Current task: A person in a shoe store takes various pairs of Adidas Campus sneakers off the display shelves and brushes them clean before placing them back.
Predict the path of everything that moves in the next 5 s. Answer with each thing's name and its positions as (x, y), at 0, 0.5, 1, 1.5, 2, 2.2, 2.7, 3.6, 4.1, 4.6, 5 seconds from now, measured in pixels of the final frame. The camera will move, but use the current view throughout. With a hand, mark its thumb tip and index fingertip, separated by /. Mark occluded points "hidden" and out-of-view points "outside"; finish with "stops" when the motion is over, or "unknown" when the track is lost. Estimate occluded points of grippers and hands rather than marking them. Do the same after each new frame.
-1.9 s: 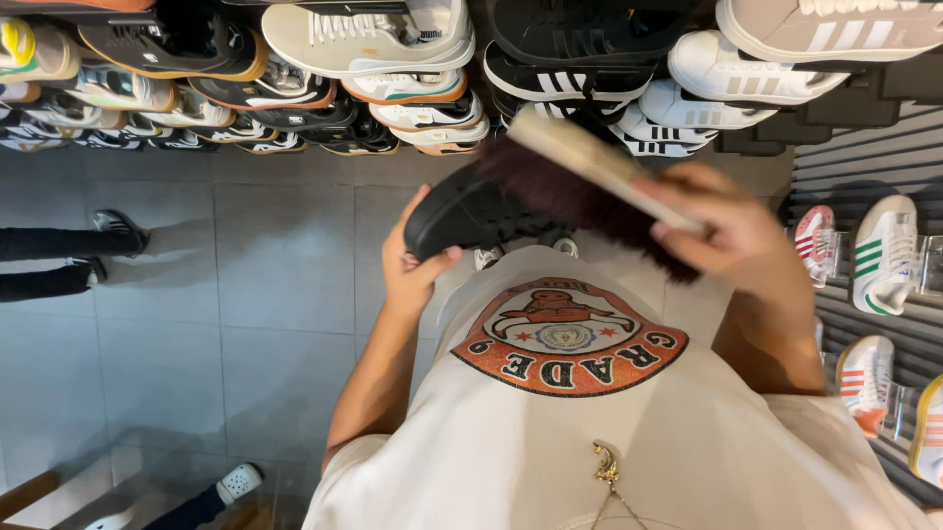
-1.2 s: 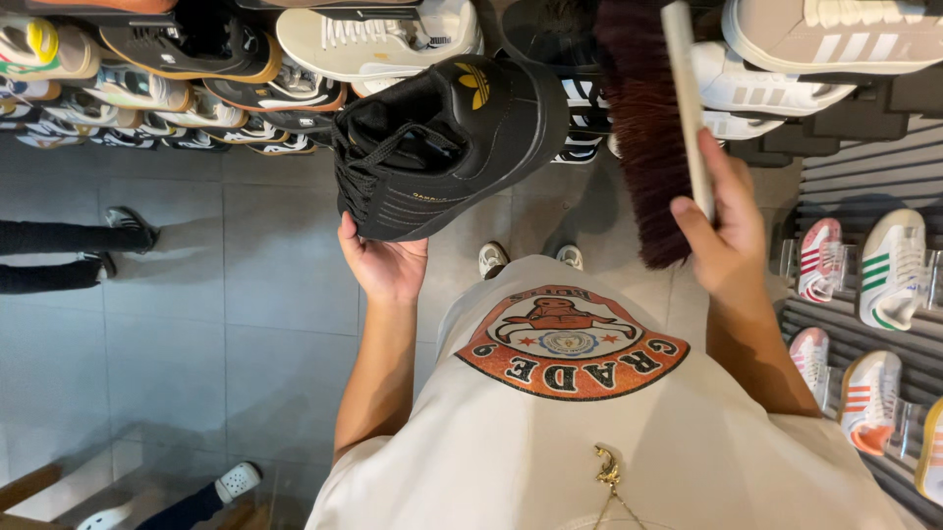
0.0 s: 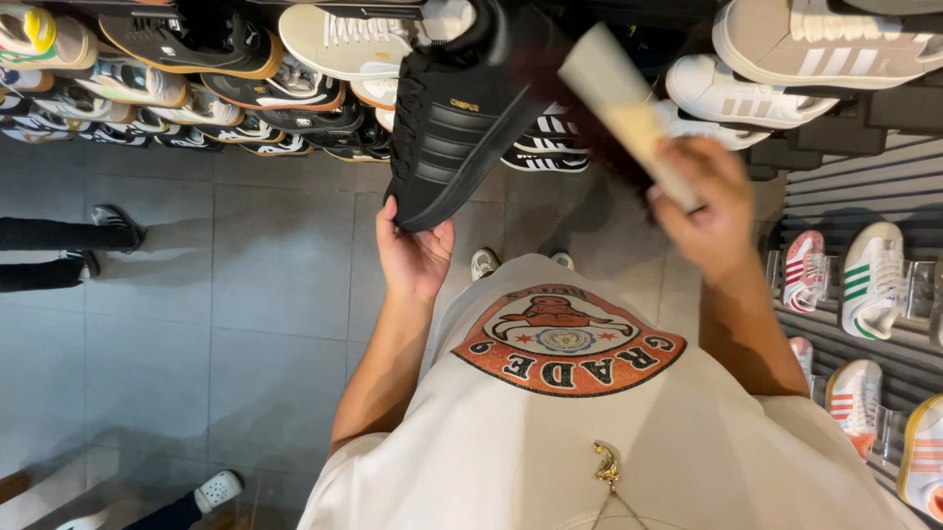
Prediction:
wooden hand brush with dark bristles: (619, 125) (640, 17) (635, 37) (765, 62) (521, 42) (573, 36) (779, 145) (849, 213) (836, 202) (817, 199) (804, 195)
all-black Adidas Campus sneaker: (464, 118) (475, 172) (470, 193) (526, 209) (478, 224) (481, 224) (539, 206) outside outside outside outside
left hand: (394, 194)/(422, 193) (412, 224)/(420, 213) (412, 235)/(402, 216) (453, 225)/(444, 196) (425, 245)/(413, 218) (429, 244)/(417, 217) (449, 195)/(447, 174) outside outside outside outside
right hand: (647, 197)/(650, 162) (638, 86)/(648, 15) (644, 75)/(657, 14) (754, 90)/(802, 31) (565, 109)/(563, 50) (592, 94)/(599, 34) (770, 188)/(814, 145) (828, 259)/(881, 229) (816, 249)/(866, 215) (805, 243)/(850, 209) (795, 237)/(838, 203)

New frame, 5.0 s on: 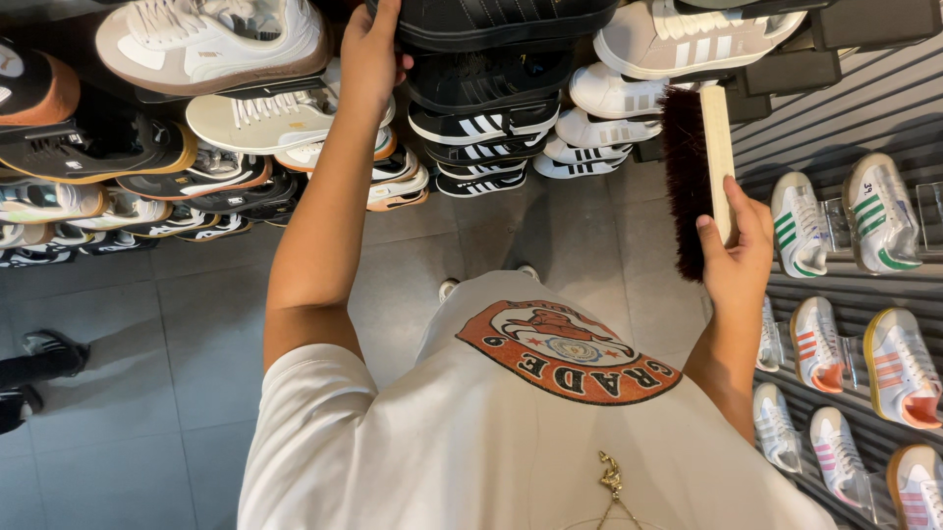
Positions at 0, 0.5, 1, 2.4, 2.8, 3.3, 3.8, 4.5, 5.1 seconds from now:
wooden hand brush with dark bristles: (703, 180) (696, 181) (692, 182) (702, 220) (704, 225) (695, 225) (691, 224) (678, 218) (668, 192)
all-black Adidas Campus sneaker: (501, 16) (503, 18) (498, 23) (445, 42) (445, 42) (445, 42) (445, 42) (445, 42) hidden
all-black Adidas Campus sneaker: (489, 81) (489, 81) (489, 81) (487, 83) (490, 81) (486, 85) (489, 85) (485, 90) (520, 174)
left hand: outside/(395, 20) outside/(396, 25) (383, 3)/(399, 31) (425, 81)/(429, 86) (429, 75)/(425, 69) (431, 79)/(431, 77) (440, 80)/(439, 88) (428, 89)/(432, 95) (458, 168)/(452, 177)
right hand: (706, 218)/(731, 181) (702, 216)/(726, 180) (699, 219)/(721, 183) (705, 255)/(728, 223) (708, 261)/(731, 228) (702, 258)/(722, 226) (700, 256)/(720, 225) (690, 251)/(706, 218) (673, 229)/(697, 192)

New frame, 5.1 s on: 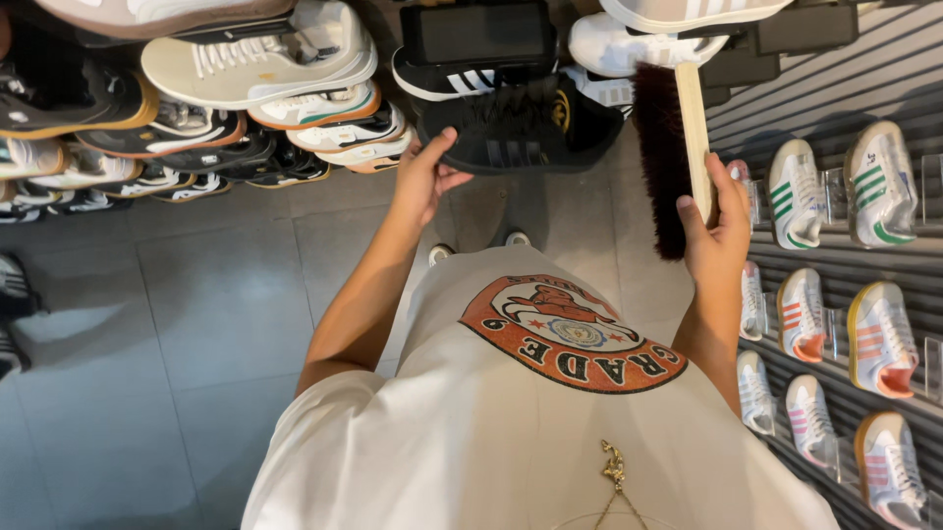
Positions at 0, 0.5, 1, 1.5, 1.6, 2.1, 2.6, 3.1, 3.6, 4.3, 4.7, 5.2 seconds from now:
wooden hand brush with dark bristles: (678, 156) (498, 178) (457, 213) (458, 194) (488, 178) (481, 180) (497, 161) (525, 156) (554, 140) (539, 174) (569, 146) (498, 160)
all-black Adidas Campus sneaker: (519, 132) (452, 191) (448, 182) (437, 207) (445, 201) (431, 195) (427, 191) (429, 178) (436, 177) (449, 212) (449, 175) (435, 170)
left hand: (452, 125)/(445, 135) (456, 212)/(428, 187) (431, 233)/(403, 192) (438, 224)/(407, 180) (434, 222)/(403, 176) (412, 208)/(392, 200) (401, 211)/(363, 199) (383, 203)/(394, 203) (395, 227)/(352, 172) (427, 250)/(399, 196) (386, 221)/(359, 192) (386, 213)/(404, 217)
right hand: (680, 197)/(709, 157) (538, 207)/(528, 169) (505, 228)/(486, 194) (508, 220)/(494, 179) (518, 207)/(507, 166) (512, 211)/(500, 169) (524, 195)/(511, 155) (557, 193)/(548, 162) (591, 181)/(593, 145) (585, 199)/(574, 170) (583, 178)/(585, 143) (523, 218)/(516, 186)

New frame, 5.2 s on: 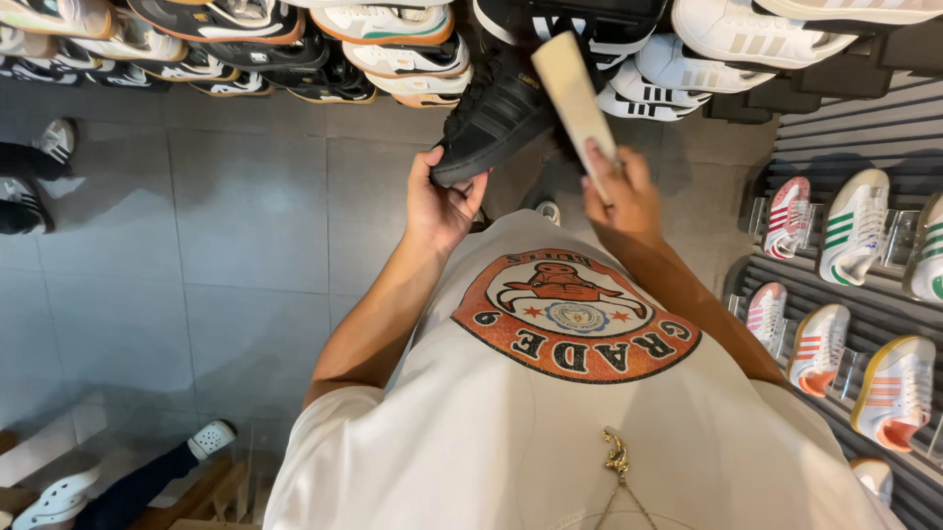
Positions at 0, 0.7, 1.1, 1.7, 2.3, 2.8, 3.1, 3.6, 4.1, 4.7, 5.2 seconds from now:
wooden hand brush with dark bristles: (575, 115) (666, 88) (590, 122) (679, 95) (622, 75) (663, 110) (555, 168) (609, 119) (519, 210) (539, 188) (598, 177)
all-black Adidas Campus sneaker: (504, 112) (518, 105) (506, 110) (538, 139) (567, 161) (543, 166) (509, 136) (510, 143) (512, 132) (530, 140) (516, 146)
left hand: (442, 148)/(459, 157) (441, 152)/(467, 162) (446, 141)/(472, 155) (444, 165)/(482, 191) (449, 158)/(497, 189) (452, 176)/(495, 203) (437, 162)/(484, 192) (434, 167)/(482, 199) (432, 164)/(475, 196) (450, 173)/(497, 199) (445, 172)/(492, 201)
right hand: (585, 185)/(588, 148) (663, 143)/(674, 102) (618, 186)/(615, 158) (697, 148)/(707, 105) (646, 158)/(665, 123) (659, 157)/(685, 117) (603, 215)/(604, 185) (625, 185)/(617, 154) (580, 243)/(551, 228) (604, 218)/(576, 201) (657, 214)/(623, 193)

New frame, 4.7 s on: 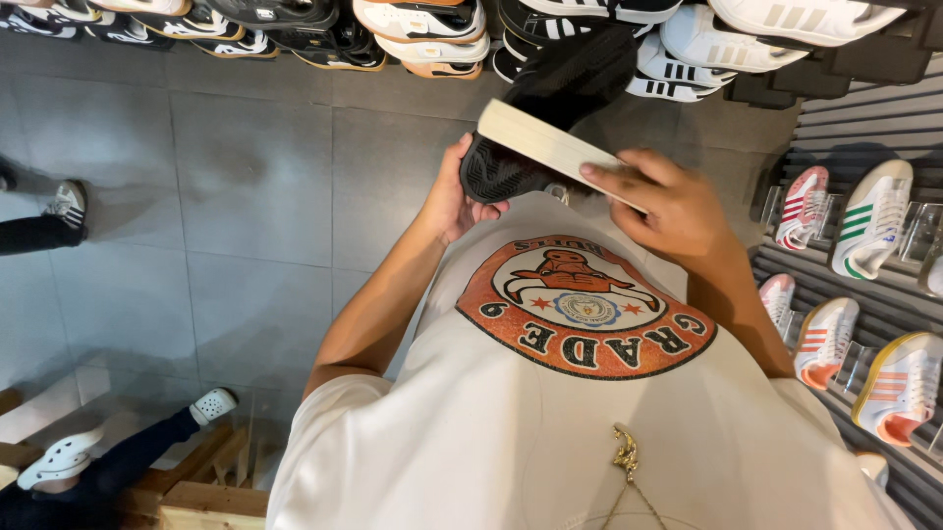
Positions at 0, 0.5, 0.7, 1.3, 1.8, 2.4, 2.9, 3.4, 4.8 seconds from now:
wooden hand brush with dark bristles: (557, 156) (621, 145) (593, 143) (688, 72) (582, 85) outside outside (650, 142) (720, 55)
all-black Adidas Campus sneaker: (548, 106) (533, 112) (548, 104) (527, 104) (498, 112) (489, 124) (478, 84) (615, 72) outside
left hand: (463, 138)/(510, 168) (457, 137)/(505, 170) (465, 135)/(511, 170) (432, 130)/(479, 168) (425, 135)/(476, 165) (423, 162)/(468, 179) (413, 151)/(425, 141) (492, 154)/(526, 41) outside
right hand: (624, 191)/(596, 170) (682, 187)/(648, 163) (650, 189)/(623, 166) (693, 149)/(697, 105) (614, 144)/(612, 106) (582, 66)/outside (601, 63)/outside (648, 137)/(671, 94) (718, 95)/(753, 56)

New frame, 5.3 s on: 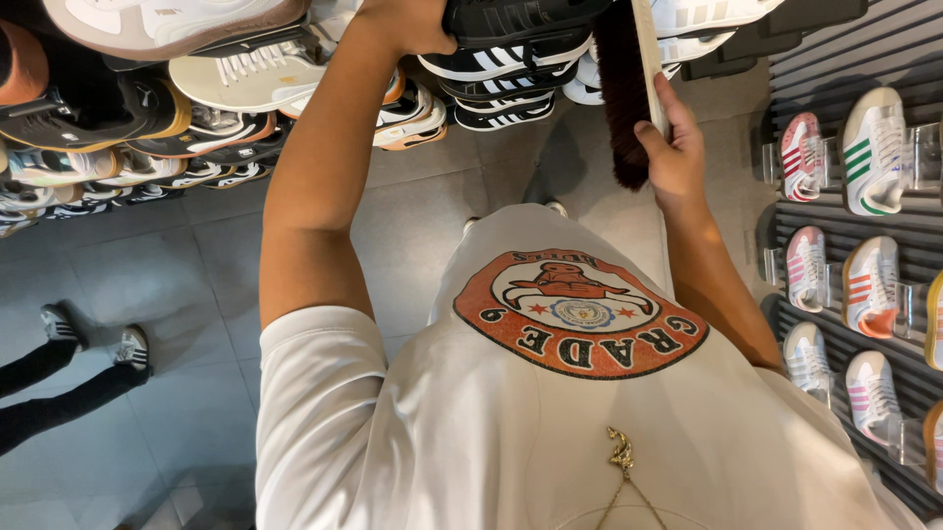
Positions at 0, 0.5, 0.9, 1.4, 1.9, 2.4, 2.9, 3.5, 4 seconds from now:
wooden hand brush with dark bristles: (631, 88) (635, 90) (637, 86) (645, 101) (645, 171) (647, 178) (652, 182) (655, 189) (656, 192)
all-black Adidas Campus sneaker: (521, 18) (520, 17) (518, 24) (493, 16) stops
right hand: (642, 124)/(661, 78) (645, 128)/(664, 79) (646, 121)/(665, 71) (652, 141)/(673, 94) (659, 204)/(672, 166) (659, 208)/(674, 172) (662, 214)/(678, 177) (665, 219)/(681, 182) (667, 222)/(682, 186)

